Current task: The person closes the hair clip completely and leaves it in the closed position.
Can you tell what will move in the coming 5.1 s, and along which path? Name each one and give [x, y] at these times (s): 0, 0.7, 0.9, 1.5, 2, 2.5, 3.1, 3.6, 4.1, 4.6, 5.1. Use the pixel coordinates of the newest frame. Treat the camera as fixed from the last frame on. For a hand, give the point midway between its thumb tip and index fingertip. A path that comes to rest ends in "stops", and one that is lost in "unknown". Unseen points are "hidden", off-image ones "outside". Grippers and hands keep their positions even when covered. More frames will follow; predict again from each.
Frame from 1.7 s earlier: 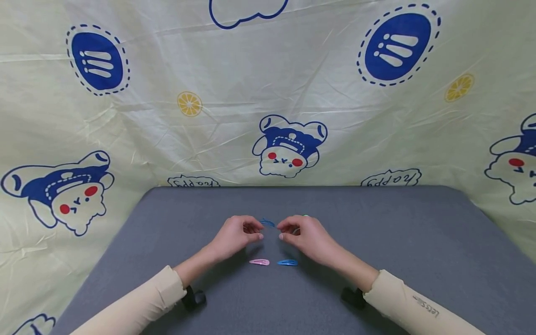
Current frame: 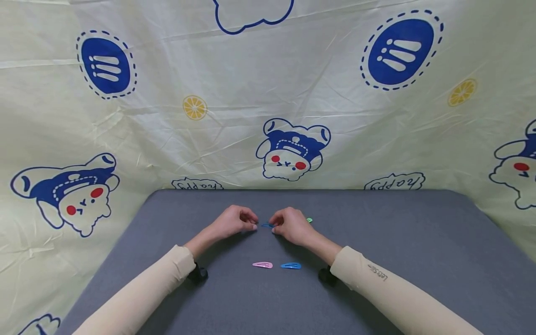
blue snap hair clip: [267, 224] [268, 229] [268, 230] [270, 224] [274, 223] [278, 224] [288, 228] [293, 235] [303, 249] [307, 263] [303, 266]
left hand: [267, 223] [267, 225] [266, 225] [268, 224] [269, 222] [272, 224] [278, 231] [284, 240] [291, 250] [295, 260] [296, 263]
right hand: [281, 226] [281, 227] [282, 226] [282, 223] [286, 224] [291, 225] [300, 228] [307, 234] [317, 247] [321, 258] [321, 262]

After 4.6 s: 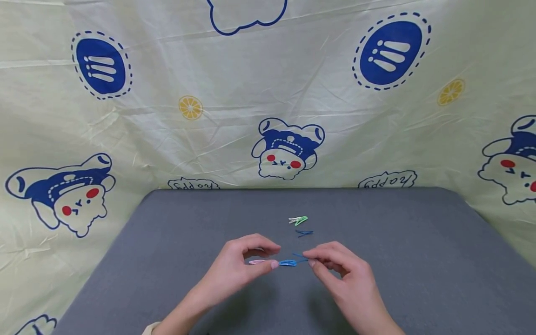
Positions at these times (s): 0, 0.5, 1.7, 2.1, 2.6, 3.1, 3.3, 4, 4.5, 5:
blue snap hair clip: [301, 258] [298, 261] [292, 265] [292, 265] [292, 265] [291, 267] [291, 270] [290, 268] [295, 264] [303, 254]
left hand: [290, 256] [291, 259] [298, 267] [298, 266] [296, 266] [295, 268] [294, 271] [295, 268] [298, 264] [305, 255]
right hand: [315, 253] [315, 257] [310, 263] [307, 264] [308, 265] [306, 268] [306, 270] [307, 267] [310, 260] [316, 256]

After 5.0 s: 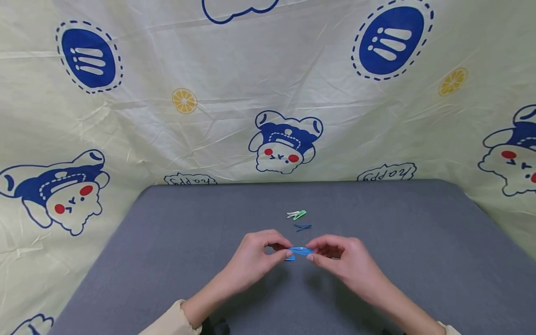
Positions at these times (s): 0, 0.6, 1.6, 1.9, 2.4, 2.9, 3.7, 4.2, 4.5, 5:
blue snap hair clip: [301, 250] [309, 245] [313, 250] [312, 253] stops
left hand: [303, 251] [310, 247] [314, 251] [314, 254] [315, 257] [315, 256] [314, 253] [304, 234] [302, 229] [298, 226]
right hand: [314, 252] [322, 248] [327, 250] [327, 253] [328, 255] [328, 255] [327, 252] [327, 237] [323, 229] [317, 224]

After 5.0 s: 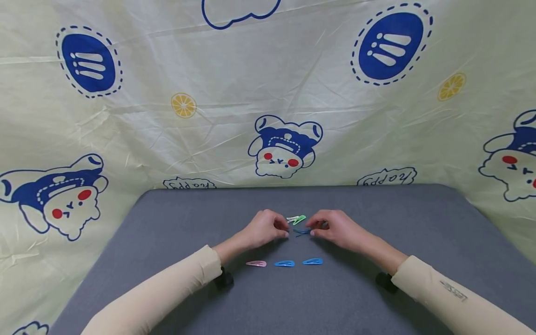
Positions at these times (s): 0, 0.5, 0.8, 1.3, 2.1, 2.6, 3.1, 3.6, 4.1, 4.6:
blue snap hair clip: [302, 232] [302, 231] [301, 232] [301, 231] [298, 231] [297, 238] [296, 247] [294, 256] [295, 264] [291, 267]
left hand: [298, 231] [296, 230] [296, 230] [292, 229] [287, 231] [284, 239] [286, 248] [287, 256] [287, 262] [292, 266]
right hand: [317, 229] [316, 230] [315, 230] [315, 230] [310, 232] [311, 240] [312, 248] [308, 257] [310, 263] [308, 265]

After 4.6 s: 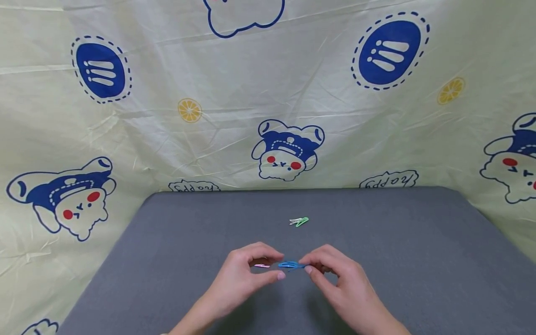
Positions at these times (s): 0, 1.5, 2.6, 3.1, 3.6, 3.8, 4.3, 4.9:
blue snap hair clip: [294, 265] [291, 274] [290, 266] [288, 265] [275, 265] [273, 266] [263, 270] [259, 274]
left hand: [295, 265] [296, 273] [295, 267] [292, 266] [281, 266] [276, 265] [266, 269] [261, 273]
right hand: [311, 264] [304, 270] [306, 265] [303, 263] [290, 263] [285, 263] [277, 271] [273, 275]

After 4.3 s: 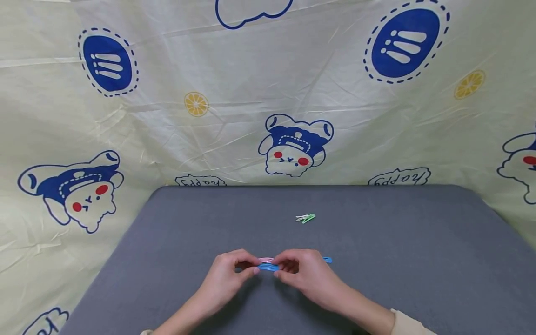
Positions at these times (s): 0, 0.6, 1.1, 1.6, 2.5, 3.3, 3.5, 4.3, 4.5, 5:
left hand: [272, 266] [267, 270] [266, 270] [265, 272] [267, 264] [290, 230] [297, 227] [308, 223] stops
right hand: [283, 269] [279, 273] [280, 273] [279, 273] [283, 269] [309, 238] [316, 229] [323, 213] stops

